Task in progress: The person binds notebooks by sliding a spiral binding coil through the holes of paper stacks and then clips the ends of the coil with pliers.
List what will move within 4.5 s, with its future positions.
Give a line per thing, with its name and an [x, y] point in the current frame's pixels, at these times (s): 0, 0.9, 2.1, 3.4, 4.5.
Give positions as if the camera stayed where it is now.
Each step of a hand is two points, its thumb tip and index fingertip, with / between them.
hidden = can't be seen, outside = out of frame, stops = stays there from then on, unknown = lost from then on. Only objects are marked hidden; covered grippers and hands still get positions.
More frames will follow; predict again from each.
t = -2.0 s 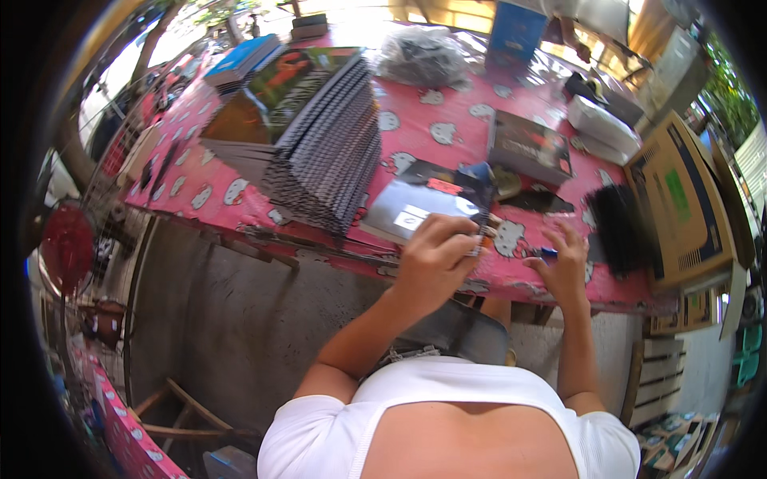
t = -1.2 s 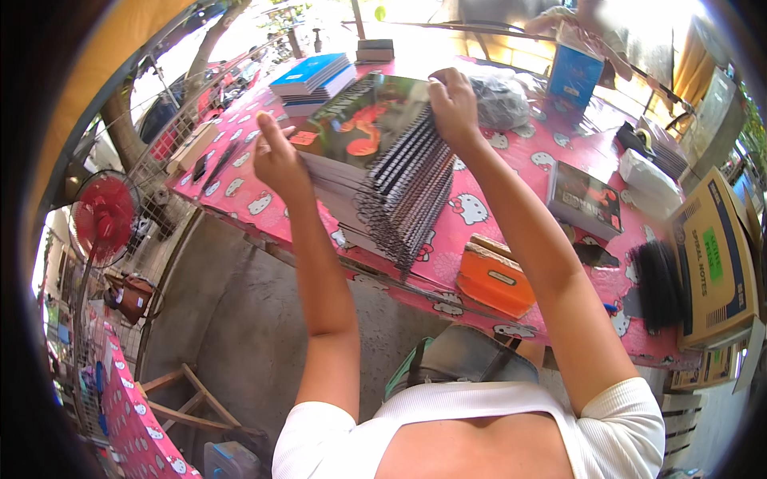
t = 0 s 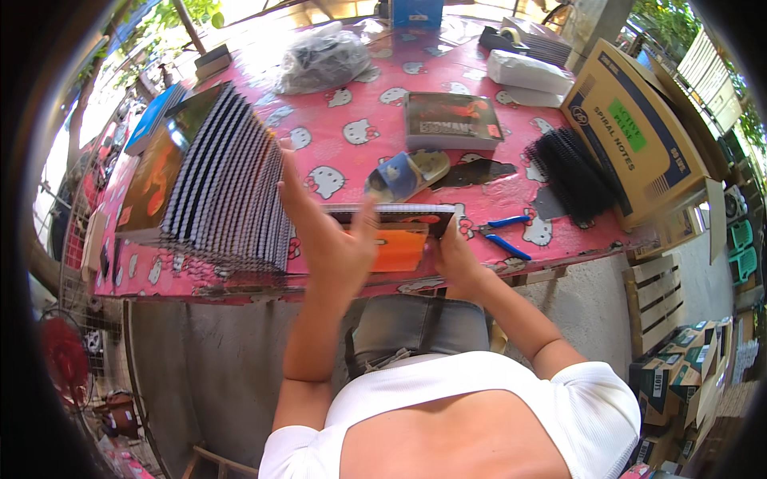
dark glossy spiral notebook: [389, 220] [371, 216] [360, 226] [386, 212] [349, 194]
blue and white slipper: [407, 175] [407, 175] [400, 176] [430, 142] [418, 184]
black spiral coil: hidden [474, 199] [468, 213] [398, 197] [360, 186]
left hand: [358, 189]/[322, 153] [430, 209]/[430, 196] [421, 226]/[409, 211] [361, 207]/[328, 192] [354, 264]/[322, 263]
right hand: [430, 235]/[431, 216] [467, 203]/[465, 186] [441, 181]/[434, 166] [411, 178]/[387, 153] [489, 253]/[489, 216]

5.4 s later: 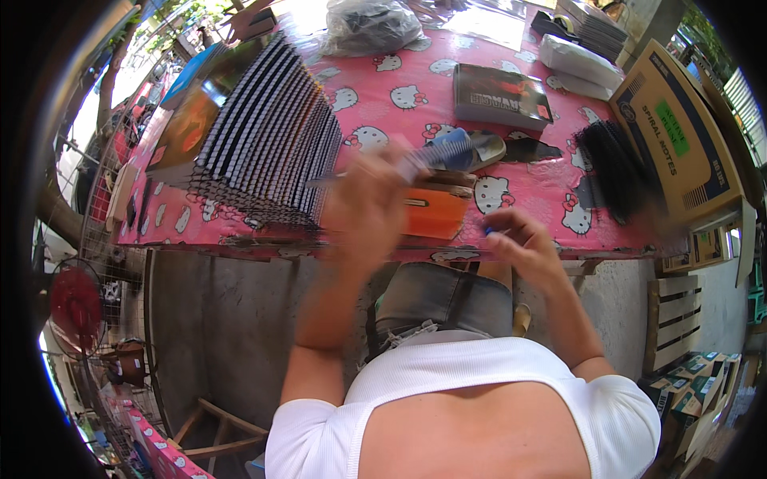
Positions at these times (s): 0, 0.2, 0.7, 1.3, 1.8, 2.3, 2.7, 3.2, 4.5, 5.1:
dark glossy spiral notebook: [389, 171] [197, 94] [218, 99] [205, 106] stops
dark glossy spiral notebook: [503, 93] [503, 93] [504, 91] [454, 137] [446, 171] [440, 169] [433, 170] [410, 178] [419, 185] [411, 177]
blue and white slipper: [467, 150] [467, 150] [467, 150] [467, 150] [467, 150] [467, 150] [467, 150] [467, 150] [502, 112] [399, 114]
blue-handled pliers: [491, 230] [515, 214] [550, 217] stops
black spiral coil: hidden hidden hidden hidden [586, 144] [537, 186] [534, 178] [520, 196] [505, 177] [434, 153]
left hand: [407, 181]/[402, 175] [102, 114]/[96, 147] [143, 145]/[140, 156] [377, 141]/[364, 118] [475, 181]/[479, 146] [475, 176]/[474, 166] [482, 180]/[474, 169] [464, 190]/[452, 174] [416, 173]/[387, 154] [381, 163]/[348, 142]
right hand: [494, 234]/[492, 224] [517, 205]/[527, 190] [537, 97]/[543, 110] [489, 190]/[496, 166] [572, 155]/[581, 152] [515, 186]/[514, 164] [512, 179]/[505, 168] [495, 188]/[488, 167] [471, 155]/[457, 122] [427, 136]/[408, 113]

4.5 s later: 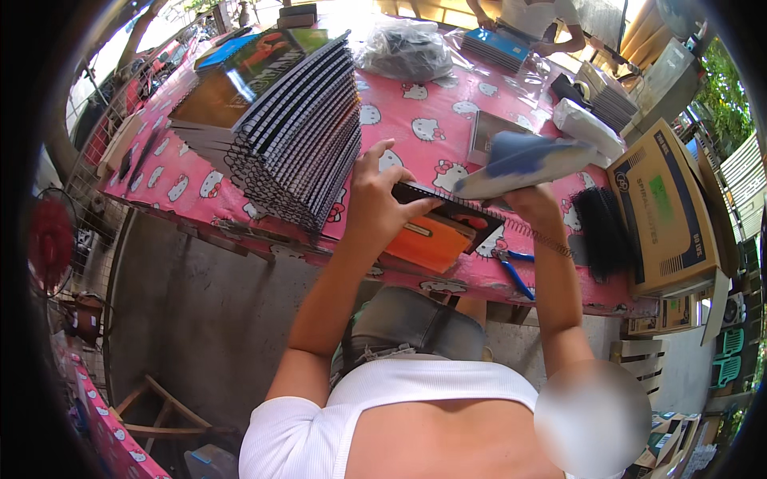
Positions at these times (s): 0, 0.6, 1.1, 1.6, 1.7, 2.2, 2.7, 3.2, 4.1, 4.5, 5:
dark glossy spiral notebook: [443, 213] [437, 204] [441, 193] [419, 199] [420, 199] [406, 199] [251, 77] stops
dark glossy spiral notebook: [497, 132] [497, 132] [497, 132] [497, 132] [497, 132] [497, 132] [497, 132] [506, 143] [413, 208] [426, 204] [422, 206]
blue and white slipper: [521, 165] [431, 145] [446, 181] stops
blue-handled pliers: [513, 266] [513, 266] [510, 263] [482, 273] [473, 276] [496, 266] [513, 259] [525, 254] stops
black spiral coil: [509, 223] [452, 188] [469, 182] [467, 218] [467, 218] [463, 204] [295, 97] hidden hidden hidden hidden
black spiral coil: hidden hidden hidden hidden hidden hidden hidden hidden hidden [601, 201] [527, 204]
left hand: [430, 202]/[409, 179] [401, 185]/[375, 158] [427, 172]/[403, 159] [447, 256]/[446, 245] [446, 255]/[445, 245] [445, 218]/[444, 202] [141, 115]/[180, 102] [105, 315]/[83, 254] [462, 202]/[458, 153] [476, 218]/[481, 199] [480, 215]/[477, 204]
right hand: [483, 197]/[476, 165] [447, 171]/[434, 145] [503, 266]/[514, 235] [468, 286]/[481, 261] [468, 286]/[470, 266] [483, 221]/[500, 179] [327, 36]/[353, 24] [521, 119]/[548, 119] [465, 250]/[467, 227] [599, 199]/[607, 200] [529, 209]/[530, 193]

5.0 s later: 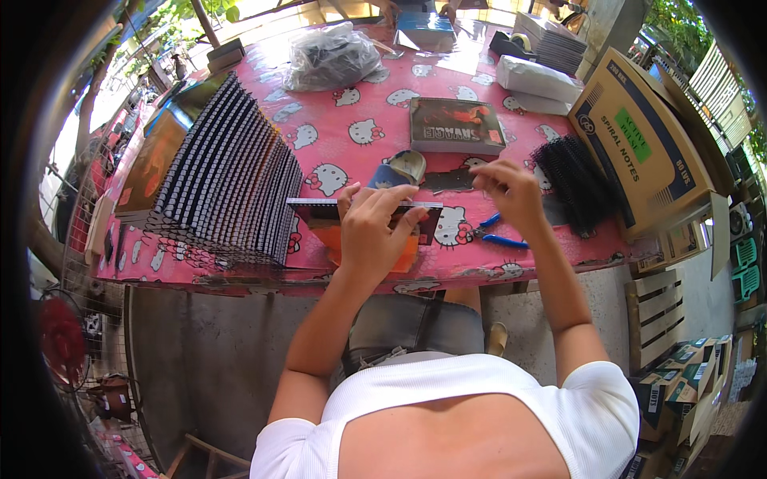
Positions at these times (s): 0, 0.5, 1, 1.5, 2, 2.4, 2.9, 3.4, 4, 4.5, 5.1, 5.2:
dark glossy spiral notebook: [363, 217] [365, 216] [364, 216] [366, 215] [367, 214] [360, 220] [373, 220] [376, 216] [388, 217] [385, 212] [323, 185] [320, 175]
blue and white slipper: [397, 174] [397, 174] [397, 174] [397, 174] [397, 174] [397, 174] [422, 158] [469, 145] [396, 164] [372, 142] [379, 186] [379, 186]
black spiral coil: [479, 180] [468, 201] [467, 195] [473, 201] [475, 207] [468, 217] [461, 219] [442, 205] [419, 198] [378, 194] [309, 174] [381, 161]
left hand: [423, 209]/[417, 198] [430, 213]/[419, 200] [430, 207]/[418, 199] [431, 209]/[419, 201] [422, 211]/[404, 198] [418, 221]/[404, 207] [413, 218]/[387, 205] [415, 215]/[390, 197] [364, 205]/[332, 191] [326, 202]/[304, 183] [326, 233]/[299, 233] [372, 262]/[359, 255]
right hand: [483, 184]/[480, 167] [455, 206]/[456, 192] [455, 200]/[454, 186] [452, 210]/[450, 195] [448, 213]/[451, 196] [444, 203]/[442, 189] [433, 185]/[426, 150] [455, 187]/[447, 161] [418, 177]/[402, 151] [384, 176]/[354, 152] [498, 251]/[494, 216] [496, 251]/[498, 221]

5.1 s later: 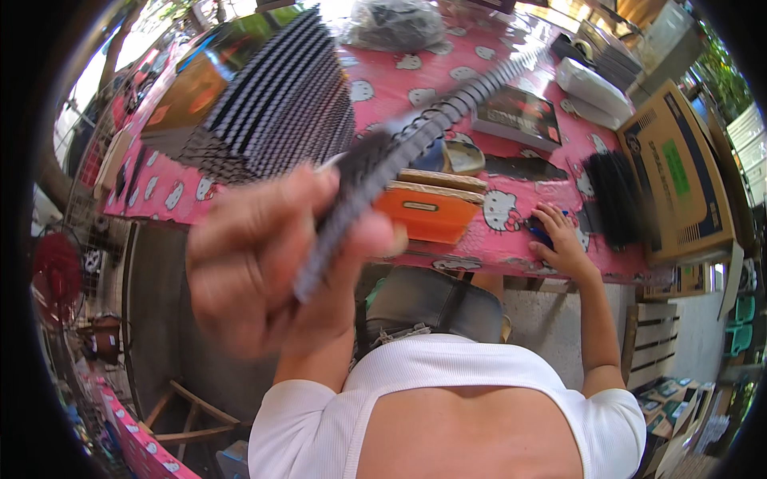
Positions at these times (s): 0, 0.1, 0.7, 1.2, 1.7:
dark glossy spiral notebook: [401, 144] [387, 133] [408, 184] [180, 50] [232, 53]
dark glossy unbound notebook: [519, 114] [519, 114] [519, 114] [519, 114] [536, 108]
blue-handled pliers: [542, 229] [541, 230] [489, 285] [534, 218] [534, 218]
black spiral coil: [425, 126] [486, 133] [471, 197] hidden hidden
left hand: [427, 198]/[404, 192] [451, 239]/[447, 229] [449, 238]/[453, 227] [107, 92]/[101, 115] [124, 124]/[104, 138]
right hand: [532, 245]/[535, 211] [531, 245]/[538, 216] [492, 262]/[467, 263] [533, 158]/[543, 147] [546, 124]/[560, 117]

